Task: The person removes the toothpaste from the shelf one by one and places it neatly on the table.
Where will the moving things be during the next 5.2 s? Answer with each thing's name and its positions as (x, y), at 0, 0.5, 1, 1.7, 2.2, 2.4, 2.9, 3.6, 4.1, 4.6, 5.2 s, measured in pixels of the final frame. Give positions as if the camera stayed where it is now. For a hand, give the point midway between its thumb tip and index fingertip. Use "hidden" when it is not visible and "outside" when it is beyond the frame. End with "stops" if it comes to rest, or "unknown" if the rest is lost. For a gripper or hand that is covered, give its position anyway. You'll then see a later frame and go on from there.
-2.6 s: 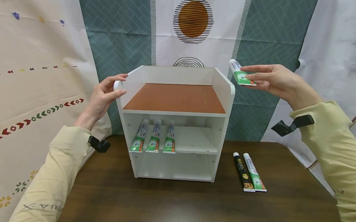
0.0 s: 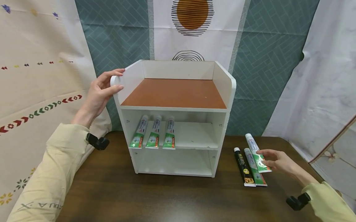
green and white toothpaste tube: (256, 154) (265, 162) (267, 166) (267, 166) (267, 166) (268, 166) (267, 166) (263, 169) stops
right hand: (258, 158) (265, 166) (267, 170) (267, 171) (267, 173) (267, 174) (267, 174) (263, 160) (242, 150) (224, 151) (197, 146)

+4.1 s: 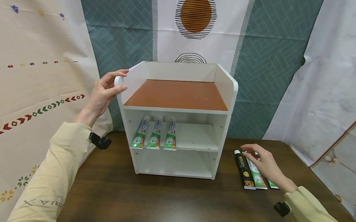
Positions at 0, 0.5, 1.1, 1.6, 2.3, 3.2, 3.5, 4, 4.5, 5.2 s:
green and white toothpaste tube: (171, 135) (171, 135) (171, 135) (171, 135) (171, 135) (170, 135) (170, 135) (170, 135) (173, 136) (183, 142)
right hand: (243, 152) (226, 153) (198, 147) (180, 141) (169, 138) (164, 138) (164, 137) (166, 136) (170, 137) (186, 147)

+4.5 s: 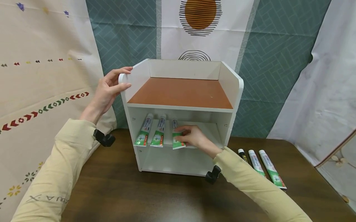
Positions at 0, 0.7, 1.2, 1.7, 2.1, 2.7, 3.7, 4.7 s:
green and white toothpaste tube: (177, 134) (187, 140) (196, 150) (220, 155) (237, 159) (262, 160) (270, 163) (287, 168)
right hand: (173, 135) (190, 146) (204, 155) (227, 159) (246, 162) (272, 164) (271, 167) (286, 171)

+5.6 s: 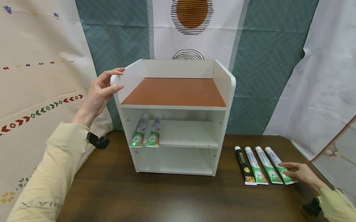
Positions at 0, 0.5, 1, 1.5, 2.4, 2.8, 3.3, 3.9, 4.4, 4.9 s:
green and white toothpaste tube: (280, 166) (281, 165) (273, 167) stops
right hand: (280, 169) (281, 170) (281, 167) (261, 155) (223, 153) (202, 153) (179, 145) (158, 136) (151, 135) (148, 136)

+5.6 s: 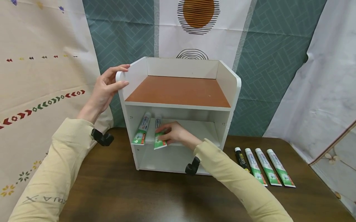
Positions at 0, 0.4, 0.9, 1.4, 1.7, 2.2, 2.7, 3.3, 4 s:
green and white toothpaste tube: (160, 133) (165, 135) (173, 138) (186, 152) (196, 157) (222, 156) (243, 159) (263, 158) (266, 159)
right hand: (155, 136) (162, 139) (175, 145) (193, 158) (204, 161) (230, 160) (251, 162) (271, 162) (270, 163)

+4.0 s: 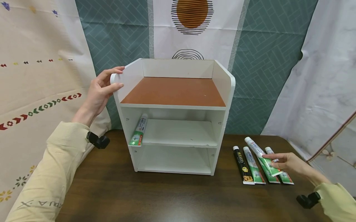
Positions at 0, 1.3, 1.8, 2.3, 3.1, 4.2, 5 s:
green and white toothpaste tube: (262, 157) hidden (291, 166) stops

